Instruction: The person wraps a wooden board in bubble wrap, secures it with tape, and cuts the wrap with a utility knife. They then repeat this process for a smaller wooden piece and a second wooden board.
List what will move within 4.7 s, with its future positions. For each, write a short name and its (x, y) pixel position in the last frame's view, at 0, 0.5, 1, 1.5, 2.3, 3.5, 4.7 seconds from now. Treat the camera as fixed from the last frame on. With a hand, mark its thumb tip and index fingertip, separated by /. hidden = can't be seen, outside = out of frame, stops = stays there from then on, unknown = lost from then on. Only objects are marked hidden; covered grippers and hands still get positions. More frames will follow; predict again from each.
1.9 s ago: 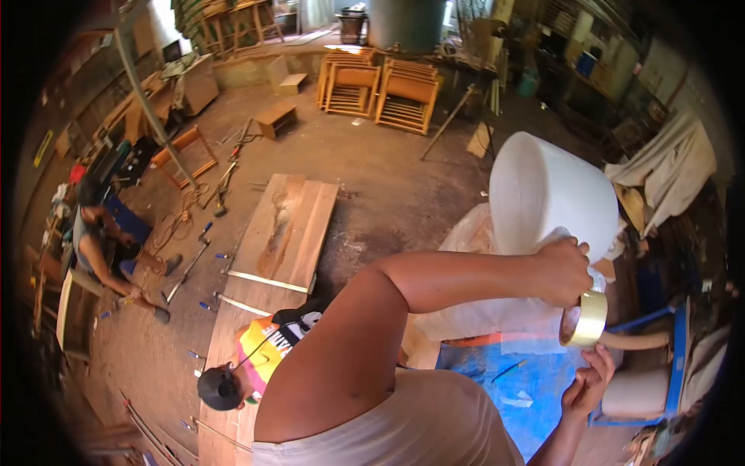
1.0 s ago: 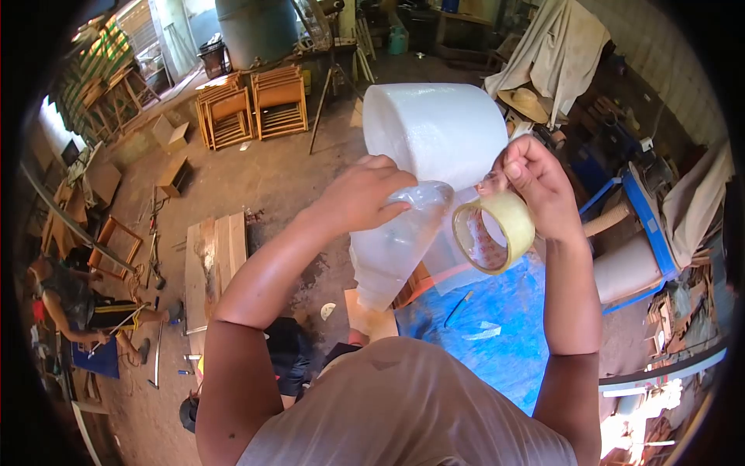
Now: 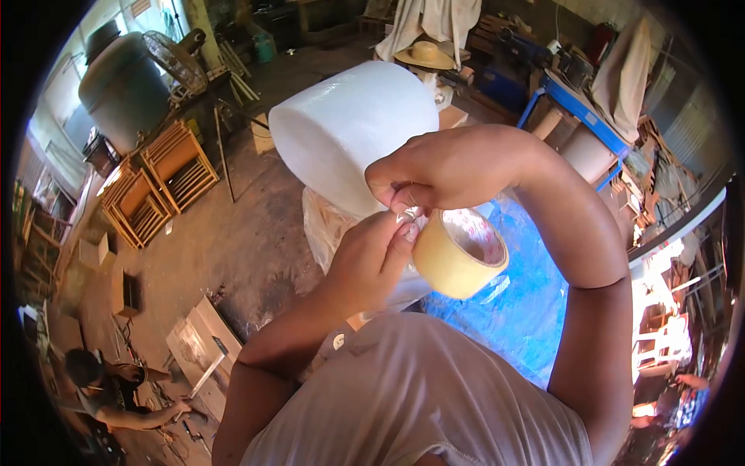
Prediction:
roll of clear packing tape: (460, 253) (461, 264) (450, 219) (378, 229) (350, 279) (345, 263) (520, 226)
long bubble-wrapped wooden board: (402, 285) (406, 298) (389, 262) (347, 263) (329, 282) (353, 290) (419, 253)
left hand: (410, 231)/(411, 225) (413, 233)/(409, 239) (381, 228)/(383, 249) (377, 233)/(397, 239) (328, 276)/(434, 242) (371, 298)/(428, 255) (358, 273)/(409, 222)
right hand: (410, 211)/(404, 209) (498, 327)/(486, 254) (462, 247)/(481, 175) (391, 219)/(408, 145) (360, 306)/(353, 238) (364, 291)/(333, 217) (537, 238)/(500, 221)

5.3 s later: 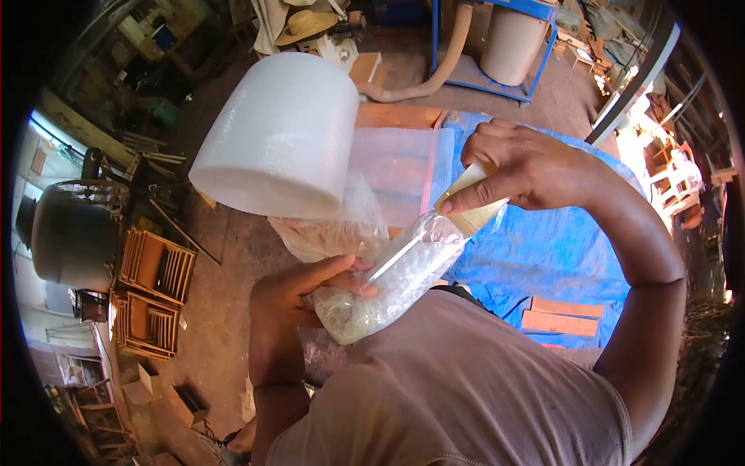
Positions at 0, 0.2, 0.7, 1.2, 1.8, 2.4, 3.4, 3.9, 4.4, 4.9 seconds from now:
roll of clear packing tape: (471, 200) (467, 206) (459, 215) (449, 222) (455, 229) (457, 238) (445, 244) (442, 239) (436, 246) (434, 264)
long bubble-wrapped wooden board: (388, 277) (389, 280) (383, 284) (373, 286) (388, 291) (465, 310) (494, 316) (491, 315) (483, 314) (463, 325)
left hand: (340, 331)/(350, 255) (346, 330)/(349, 257) (339, 332)/(349, 287) (295, 342)/(287, 275) (353, 385)/(348, 275) (425, 410)/(424, 274) (466, 390)/(467, 267) (472, 381)/(468, 275) (464, 375)/(457, 276) (435, 380)/(438, 300)
right hand: (509, 194)/(451, 211) (493, 202)/(447, 219) (474, 247)/(445, 222) (444, 264)/(439, 222) (458, 281)/(444, 232) (460, 298)/(444, 254) (458, 238)/(443, 210) (449, 239)/(442, 212) (446, 246)/(435, 218) (445, 266)/(434, 234)

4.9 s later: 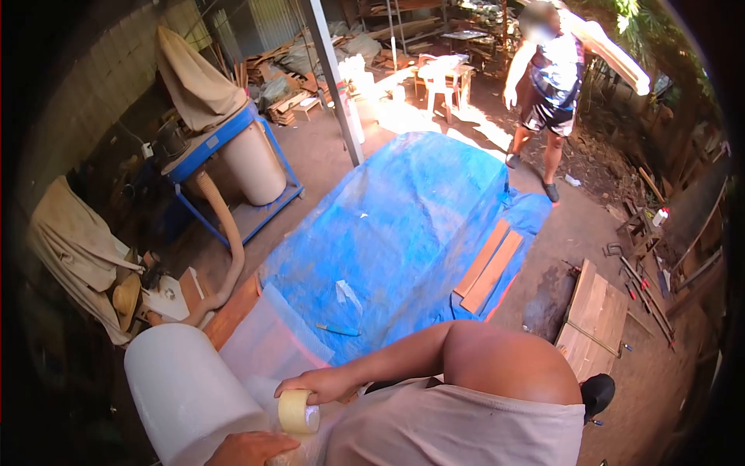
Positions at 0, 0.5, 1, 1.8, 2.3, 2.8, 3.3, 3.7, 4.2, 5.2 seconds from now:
roll of clear packing tape: (299, 412) (295, 408) (296, 403) (295, 414) (303, 408) (316, 376) (291, 373) (296, 370) (300, 376) (300, 361)
long bubble-wrapped wooden board: (309, 446) outside (313, 443) (334, 398) (307, 464) (327, 464) outside (332, 435) (332, 407) (320, 397)
blue utility knife: (339, 330) (339, 330) (339, 330) (330, 329) (344, 340) (361, 385) (335, 359) (309, 398) (389, 327) (331, 300)
left hand: outside/(290, 444) (275, 408)/(280, 404) (290, 416)/(307, 416) (273, 419)/(293, 415) (299, 426)/(316, 421) (314, 381)/(328, 370) (288, 376)/(297, 367) (288, 371)/(301, 361) (284, 378)/(292, 369) (285, 367)/(261, 346)
right hand: (309, 405)/(277, 399) (303, 405)/(277, 396) (319, 251)/(284, 281) (343, 330)/(343, 328) (351, 344)/(352, 348) (380, 386)/(373, 376) (338, 373)/(336, 374) (306, 400)/(305, 410) (381, 333)/(386, 331) (321, 378)/(310, 355)

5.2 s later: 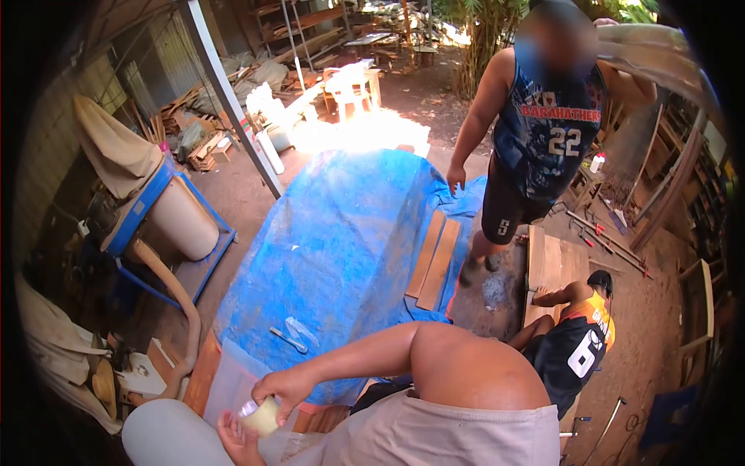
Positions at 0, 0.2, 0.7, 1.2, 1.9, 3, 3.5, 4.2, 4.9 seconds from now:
roll of clear packing tape: (261, 416) (245, 413) (233, 413) (228, 407) (213, 417) outside outside outside outside
long bubble-wrapped wooden board: (291, 445) (291, 463) outside outside (300, 464) outside outside outside outside
left hand: (248, 426)/(223, 410) (240, 430)/(225, 413) (234, 428)/(220, 422) (220, 423)/(220, 424) (200, 438)/(199, 446) outside outside outside outside
right hand: (285, 427)/(269, 408) (273, 430)/(259, 410) (266, 425)/(251, 409) (256, 411)/(240, 400) (234, 414)/(215, 401) unknown

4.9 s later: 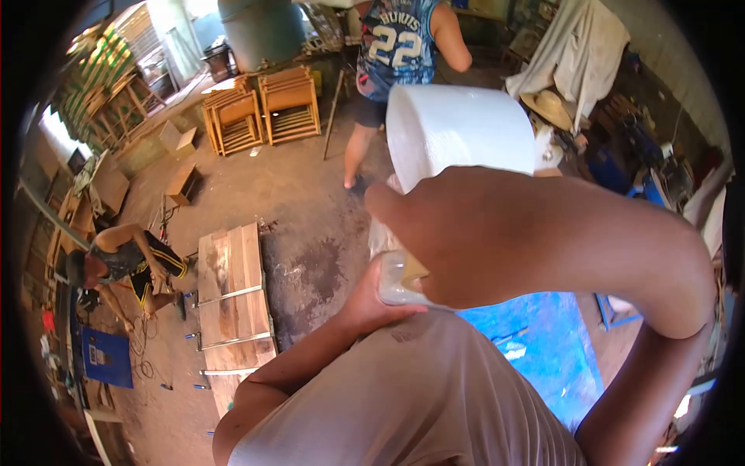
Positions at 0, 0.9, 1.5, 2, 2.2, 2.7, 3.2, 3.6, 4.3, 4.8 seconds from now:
roll of clear packing tape: (413, 271) (512, 256) (497, 257) (484, 276) (470, 286) (450, 294) (466, 294) (468, 299) (468, 304) (447, 310)
long bubble-wrapped wooden board: (402, 280) (417, 275) (419, 251) (421, 271) (424, 276) (375, 278) (404, 264) (409, 269) (401, 291) (405, 301)
left hand: (424, 311)/(405, 255) (396, 302)/(382, 255) (296, 257)/(345, 183) (375, 333)/(438, 243) (365, 338)/(429, 245) (421, 315)/(447, 300) (439, 275)/(459, 292) (468, 253)/(462, 297) (471, 306)/(466, 308) (436, 312)/(426, 312)
right hand: (442, 291)/(408, 223) (518, 279)/(505, 224) (489, 276)/(497, 225) (491, 283)/(503, 252) (476, 295)/(475, 264) (450, 308)/(451, 263) (472, 302)/(478, 275) (474, 308)/(475, 276) (467, 319)/(478, 285) (489, 333)/(498, 335)

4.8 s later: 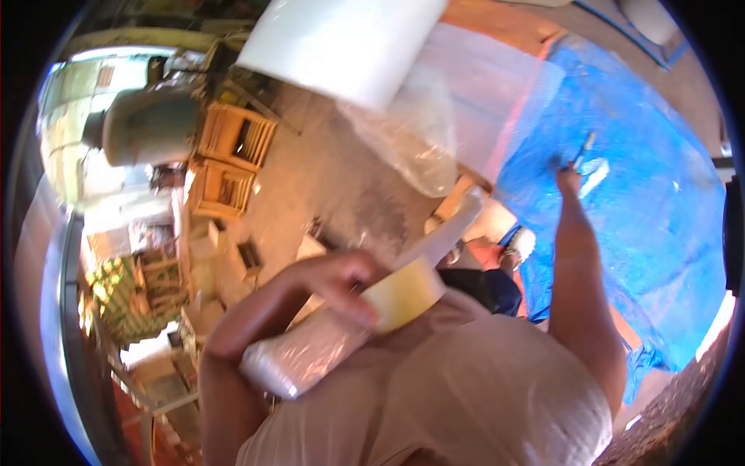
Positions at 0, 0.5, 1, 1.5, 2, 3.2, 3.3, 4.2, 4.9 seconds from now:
roll of clear packing tape: (403, 294) (410, 296) (453, 293) (496, 254) (471, 200) (372, 257) (348, 247) (254, 273) (253, 391)
long bubble-wrapped wooden board: (332, 338) (376, 317) (357, 364) (388, 357) (380, 353) (341, 334) (332, 335) (326, 331) (315, 329)
blue utility knife: (580, 156) (591, 162) (568, 297) (516, 362) (482, 307) hidden hidden (447, 382) (447, 382)
left hand: (371, 327)/(377, 315) (378, 328)/(387, 329) (441, 312)/(462, 303) (490, 279)/(501, 271) (471, 204)/(487, 197) (277, 214)/(335, 204) (273, 240)/(313, 207) (238, 266)/(235, 265) (217, 306)/(214, 292)
right hand: (555, 167)/(567, 161) (577, 175)/(590, 167) (555, 344)/(546, 320) (534, 397)/(542, 376) (473, 324)/(444, 322) (405, 300)/(395, 242) (381, 298)/(375, 243) (279, 288)/(214, 236) (229, 362)/(228, 358)

